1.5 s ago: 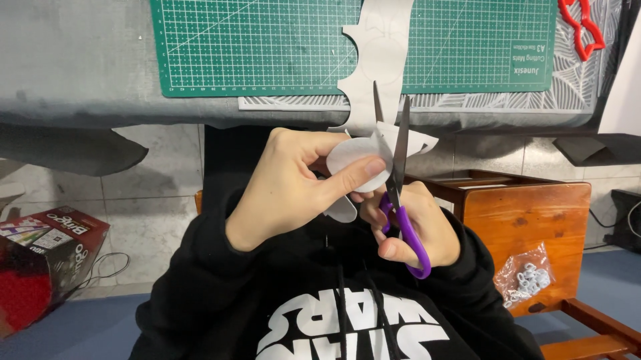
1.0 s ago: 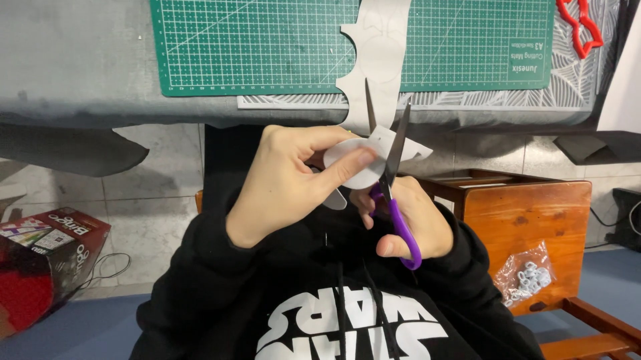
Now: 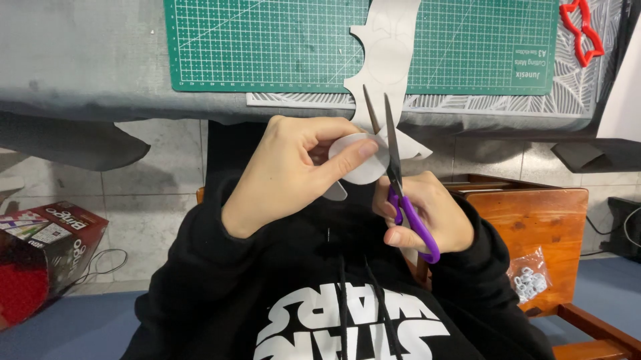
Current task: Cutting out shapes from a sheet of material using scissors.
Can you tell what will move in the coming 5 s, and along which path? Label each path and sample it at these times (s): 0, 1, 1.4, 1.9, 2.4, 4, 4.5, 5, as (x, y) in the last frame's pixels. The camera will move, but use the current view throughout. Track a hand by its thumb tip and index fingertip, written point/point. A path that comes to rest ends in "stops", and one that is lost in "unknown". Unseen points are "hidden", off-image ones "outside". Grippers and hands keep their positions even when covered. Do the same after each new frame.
purple-handled scissors: (396, 185) (398, 186) (400, 186) (390, 168) (390, 163) (408, 153) (418, 192) (443, 188)
white glasses-shaped cutout: (354, 165) (351, 176) (350, 178) (367, 195) (368, 199) (349, 139) (309, 158) outside
left hand: (371, 147)/(370, 145) (371, 159)/(369, 156) (372, 161)/(368, 159) (378, 159)/(374, 160) (378, 161)/(375, 163) (380, 125)/(361, 121) (330, 126)/(333, 122) outside
right hand: (386, 243)/(401, 217) (396, 248)/(420, 217) (395, 247)/(422, 218) (376, 242)/(361, 212) (366, 241)/(339, 170) (408, 217)/(417, 202) (412, 249)/(426, 228) (429, 231)/(426, 222)

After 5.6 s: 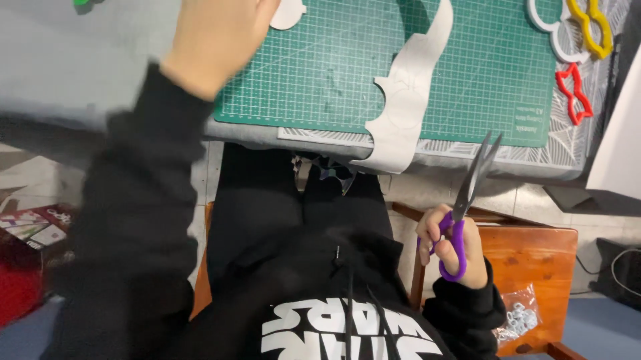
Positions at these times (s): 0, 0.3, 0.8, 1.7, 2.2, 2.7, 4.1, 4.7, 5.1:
purple-handled scissors: (459, 212) (456, 192) (452, 178) (410, 247) (395, 225) (395, 226) (393, 226) (393, 227) (410, 233)
long white sheet strip: (407, 98) (407, 98) (402, 112) (405, 113) (406, 116) (404, 117) (403, 120) (404, 122) (416, 129)
left hand: (280, 1)/(268, 2) (343, 188)/(338, 169) (361, 185)/(363, 185) (392, 189)/(389, 195) (392, 190)/(371, 205) (392, 192)/(376, 204) (390, 195)/(363, 210) (389, 198)/(369, 203) (402, 187)/(386, 171)
right hand: (439, 245)/(436, 238) (415, 201)/(428, 201) (400, 194)/(421, 195) (404, 282)/(400, 269) (381, 260)/(385, 245) (381, 259)/(386, 246) (376, 258)/(387, 250) (376, 261)/(388, 252) (393, 264)/(399, 251)

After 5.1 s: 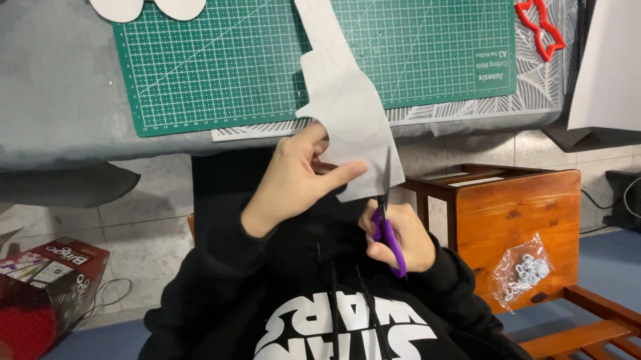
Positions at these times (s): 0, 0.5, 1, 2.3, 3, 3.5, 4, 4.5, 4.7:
purple-handled scissors: (383, 214) (384, 201) (384, 201) (386, 199) (384, 204) (386, 204) stops
long white sheet strip: (344, 108) (309, 131) (302, 139) (297, 137) (304, 125) (306, 132) (307, 129) (311, 128) (314, 126)
left hand: (362, 169)/(344, 154) (368, 173)/(354, 125) (367, 180)/(354, 133) (362, 182)/(348, 135) (360, 184)/(339, 152) (366, 190)/(345, 125) (363, 192)/(346, 127) (359, 192)/(338, 162) (358, 193)/(337, 160)
right hand: (367, 251)/(376, 234) (370, 248)/(357, 226) (374, 252)/(354, 225) (377, 247)/(350, 228) (371, 249)/(365, 235) (376, 253)/(362, 231) (376, 257)/(374, 244) (383, 259)/(370, 236) (384, 259)/(373, 240)

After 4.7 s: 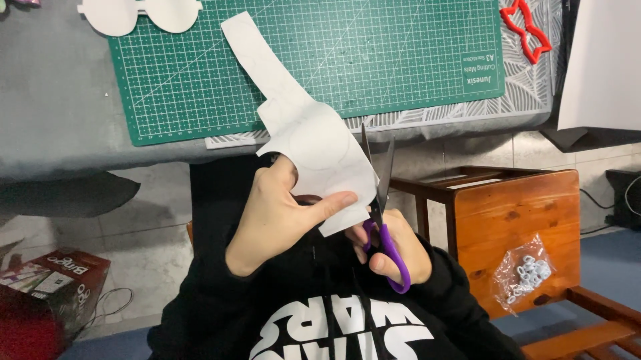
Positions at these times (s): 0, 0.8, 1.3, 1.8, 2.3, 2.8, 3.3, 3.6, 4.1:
long white sheet strip: (304, 133) (314, 129) (319, 129) (324, 126) (327, 127) (336, 127) stops
left hand: (350, 198)/(329, 165) (354, 196)/(331, 161) (351, 198)/(328, 162) (351, 202)/(330, 159) (347, 202)/(309, 183) (345, 197)/(329, 152) (342, 196)/(320, 157) (341, 198)/(323, 147) (338, 202)/(325, 149)
right hand: (376, 263)/(367, 245) (377, 269)/(369, 245) (378, 270)/(380, 249) (383, 275)/(379, 251) (382, 273)/(383, 251) (376, 270)/(386, 251) (376, 263)/(382, 240) (378, 267)/(391, 244) (381, 263)/(381, 239)

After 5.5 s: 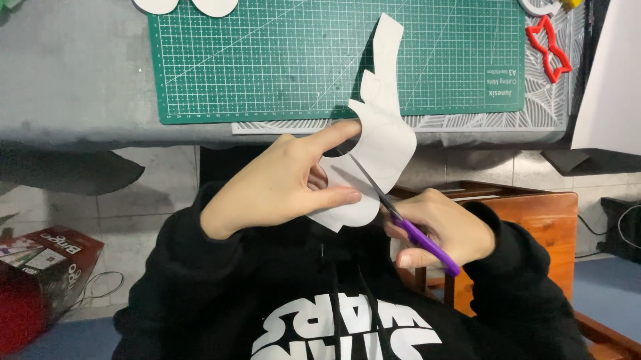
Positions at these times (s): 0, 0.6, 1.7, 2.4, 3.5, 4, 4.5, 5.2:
purple-handled scissors: (391, 208) (391, 210) (391, 208) (389, 200) (387, 198) (388, 198) (398, 189) (401, 187)
long white sheet strip: (383, 135) (387, 143) (385, 135) (378, 134) (376, 134) (373, 136) (356, 153) (356, 158)
left hand: (359, 201)/(361, 131) (357, 205)/(367, 136) (359, 188)/(360, 141) (368, 196)/(354, 158) (369, 203)/(356, 137) (373, 175)/(356, 126) (381, 184)/(364, 163) (383, 182)/(372, 133)
right hand: (402, 266)/(418, 236) (406, 268)/(414, 232) (384, 253)/(390, 233) (366, 247)/(347, 202) (365, 247)/(349, 222) (361, 243)/(348, 221) (357, 236)/(348, 211) (361, 241)/(356, 216)

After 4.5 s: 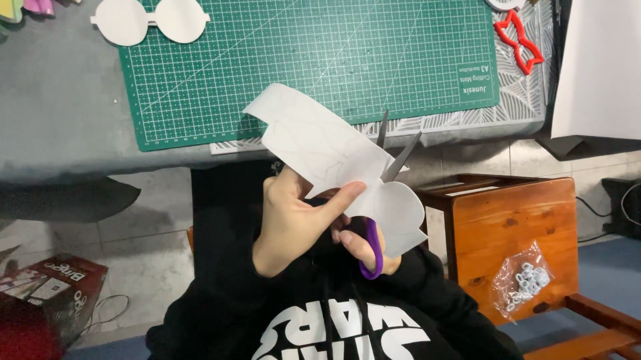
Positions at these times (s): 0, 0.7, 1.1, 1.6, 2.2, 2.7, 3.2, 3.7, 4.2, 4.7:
purple-handled scissors: (382, 188) (383, 187) (383, 187) (384, 187) (386, 187) (388, 187) (386, 192) (379, 195) (377, 198) (375, 200)
left hand: (359, 186)/(342, 166) (360, 184)/(346, 136) (358, 182)/(345, 136) (354, 186)/(346, 150) (353, 189)/(344, 145) (357, 189)/(344, 139) (351, 192)/(344, 133) (352, 182)/(332, 153) (347, 186)/(333, 150) (346, 177)/(322, 127)
right hand: (344, 239)/(334, 214) (347, 244)/(342, 218) (352, 242)/(344, 224) (354, 241)/(348, 220) (359, 239)/(362, 232) (359, 239)/(349, 223) (359, 241)/(350, 222) (352, 253)/(341, 227) (352, 254)/(346, 236) (357, 255)/(347, 229)

